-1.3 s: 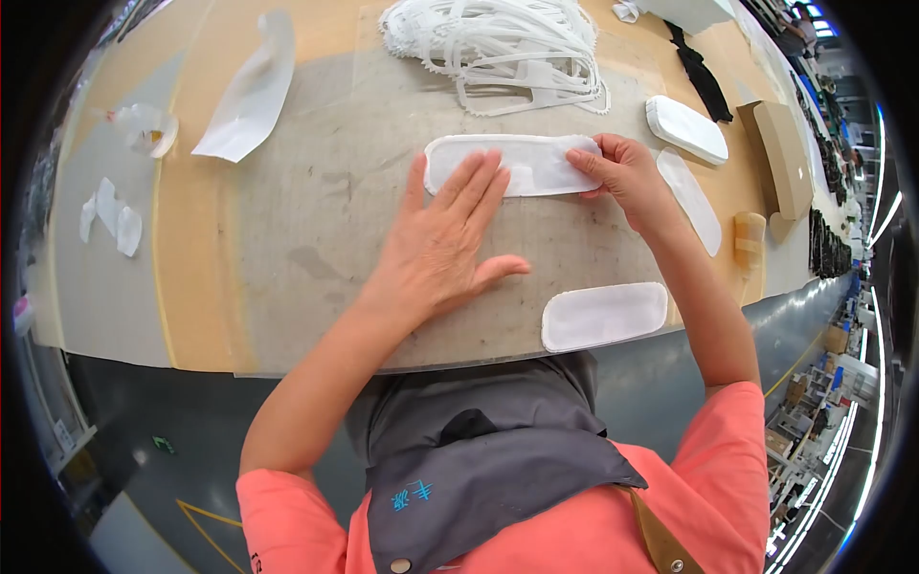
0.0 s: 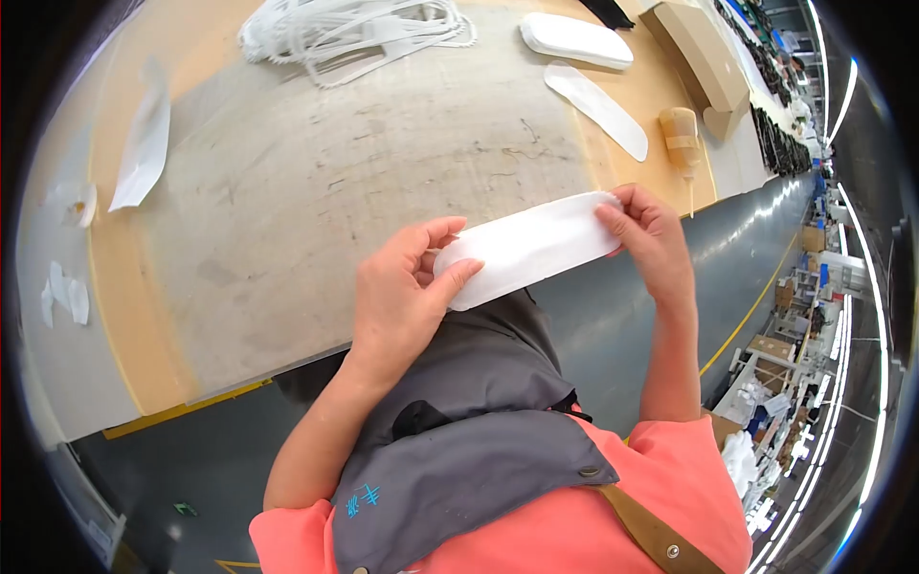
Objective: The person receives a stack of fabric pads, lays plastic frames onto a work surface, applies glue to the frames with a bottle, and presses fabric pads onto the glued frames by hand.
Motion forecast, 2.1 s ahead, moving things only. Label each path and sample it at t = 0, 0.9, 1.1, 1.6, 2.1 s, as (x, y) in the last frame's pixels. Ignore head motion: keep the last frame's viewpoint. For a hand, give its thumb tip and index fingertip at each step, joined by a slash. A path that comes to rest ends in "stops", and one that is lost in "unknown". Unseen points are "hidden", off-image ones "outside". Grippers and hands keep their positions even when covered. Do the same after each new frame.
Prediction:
white oblong fabric pad with frame: (528, 248) (535, 251) (576, 263) (170, 362) (150, 352)
left hand: (470, 262)/(457, 225) (479, 268)/(464, 206) (508, 281)/(492, 209) (135, 382)/(121, 358) (123, 358)/(112, 350)
right hand: (599, 205)/(598, 205) (588, 236)/(602, 221) (647, 253)/(659, 244) (209, 335)/(199, 296) (170, 334)/(159, 300)

